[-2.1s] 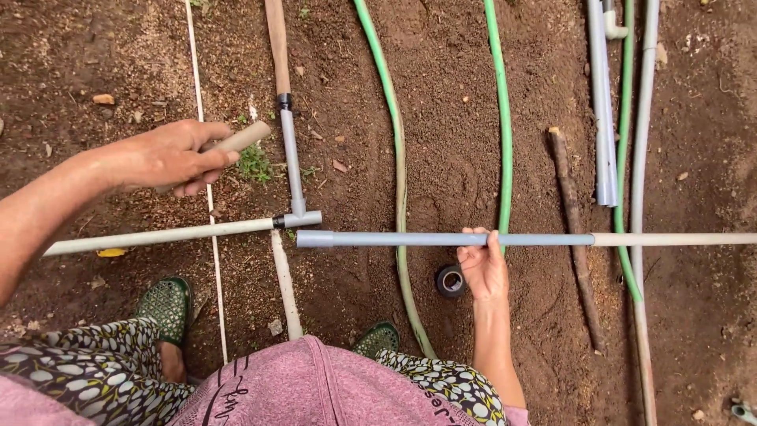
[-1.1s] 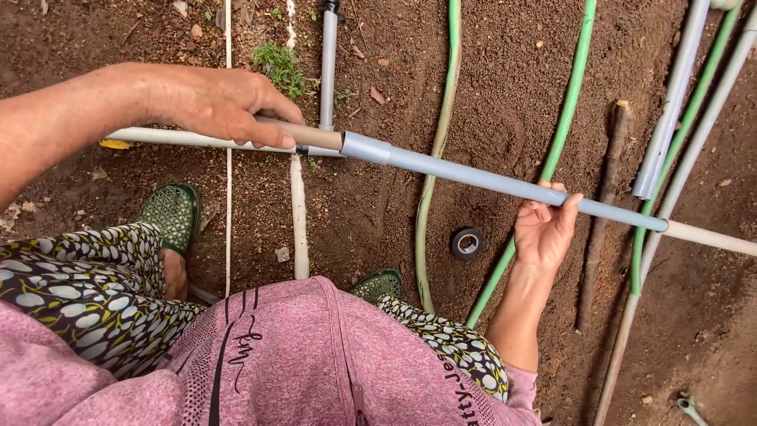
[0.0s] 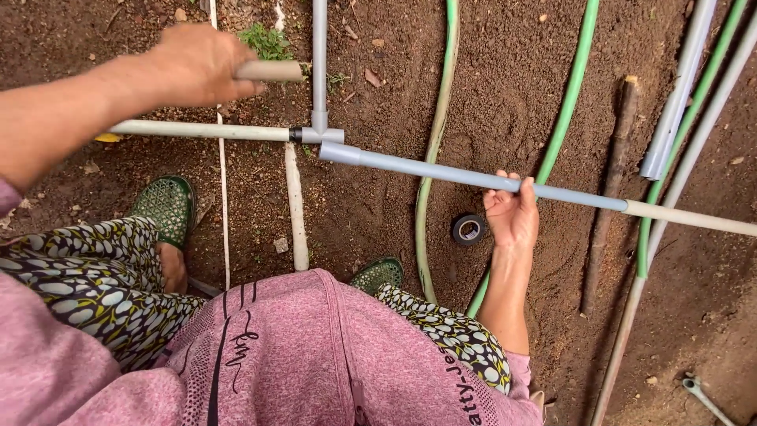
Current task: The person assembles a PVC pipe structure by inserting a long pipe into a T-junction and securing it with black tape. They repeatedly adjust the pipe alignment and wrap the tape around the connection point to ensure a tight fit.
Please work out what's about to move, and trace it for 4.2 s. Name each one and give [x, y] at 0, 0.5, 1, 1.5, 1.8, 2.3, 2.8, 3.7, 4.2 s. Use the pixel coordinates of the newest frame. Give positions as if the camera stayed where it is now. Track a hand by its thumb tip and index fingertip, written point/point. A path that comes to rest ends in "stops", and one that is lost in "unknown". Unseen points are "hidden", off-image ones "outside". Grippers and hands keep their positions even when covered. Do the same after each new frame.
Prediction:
long blue-grey pipe with white extension: [539, 191] [534, 188] [534, 183] [547, 187] [547, 187] [547, 187] [511, 180] [495, 179] [491, 180]
short tan tube: [263, 71] [251, 140] [221, 141] [272, 116] [367, 135] [459, 107] [410, 128] [361, 145] [351, 146]
pipe assembly with grey T-junction: [319, 134] [315, 132] [286, 134] [289, 135] [289, 135] [289, 135] [298, 141] [282, 139] [281, 140]
left hand: [250, 98]/[243, 92] [230, 138]/[224, 133] [199, 138]/[194, 129] [269, 133]/[258, 133] [387, 123]/[390, 129] [290, 119]/[275, 101] [245, 138]/[239, 137] [218, 142]/[217, 140] [219, 146]/[218, 143]
right hand: [525, 177]/[514, 176] [512, 175]/[497, 175] [509, 170]/[495, 177] [471, 176]/[458, 187] [399, 169]/[392, 151] [434, 111]/[433, 112] [409, 119]/[404, 118] [367, 141]/[361, 136] [342, 138]/[335, 134]

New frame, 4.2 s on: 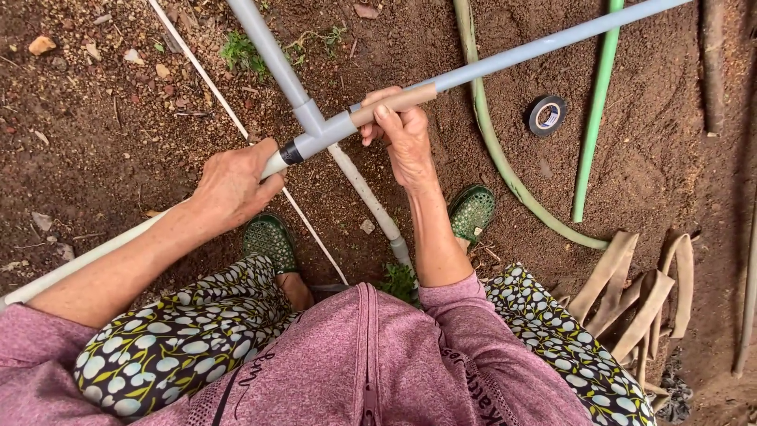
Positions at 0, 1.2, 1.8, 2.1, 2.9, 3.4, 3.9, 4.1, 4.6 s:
long blue-grey pipe with white extension: [556, 40] [574, 36] [630, 25] [630, 23] [619, 25] [611, 25] [611, 18] [609, 20] [535, 49]
short tan tube: [393, 104] [387, 103] [347, 129] [354, 125] [359, 122] [372, 112] [374, 108] [375, 113] [367, 115]
pipe assembly with grey T-junction: [321, 135] [314, 136] [276, 169] [286, 164] [295, 153] [332, 134] [335, 132] [336, 136] [323, 138]
left hand: [274, 175]/[271, 173] [270, 177]/[266, 173] [226, 207]/[219, 202] [238, 201]/[231, 194] [249, 191]/[241, 187] [282, 173]/[278, 165] [304, 173]/[290, 169] [306, 175]/[294, 170] [298, 171]/[288, 179]
right hand: [381, 102]/[371, 101] [443, 78]/[434, 75] [497, 60]/[484, 54] [496, 59]/[482, 53] [479, 64]/[464, 62] [471, 63]/[458, 60] [442, 60]/[437, 64] [441, 64]/[438, 70] [438, 57]/[424, 63]

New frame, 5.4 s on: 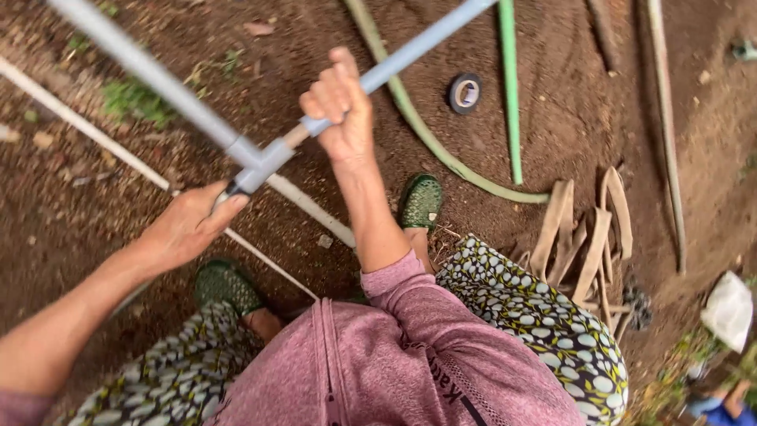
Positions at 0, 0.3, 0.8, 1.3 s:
long blue-grey pipe with white extension: [432, 37] [462, 11] [464, 4] [459, 11]
short tan tube: [297, 135] [303, 129] stops
pipe assembly with grey T-junction: [261, 164] [274, 155] [279, 149] [281, 153]
left hand: [243, 200]/[229, 221] [253, 194]/[247, 210] [260, 189]/[249, 199] [262, 192]/[254, 202]

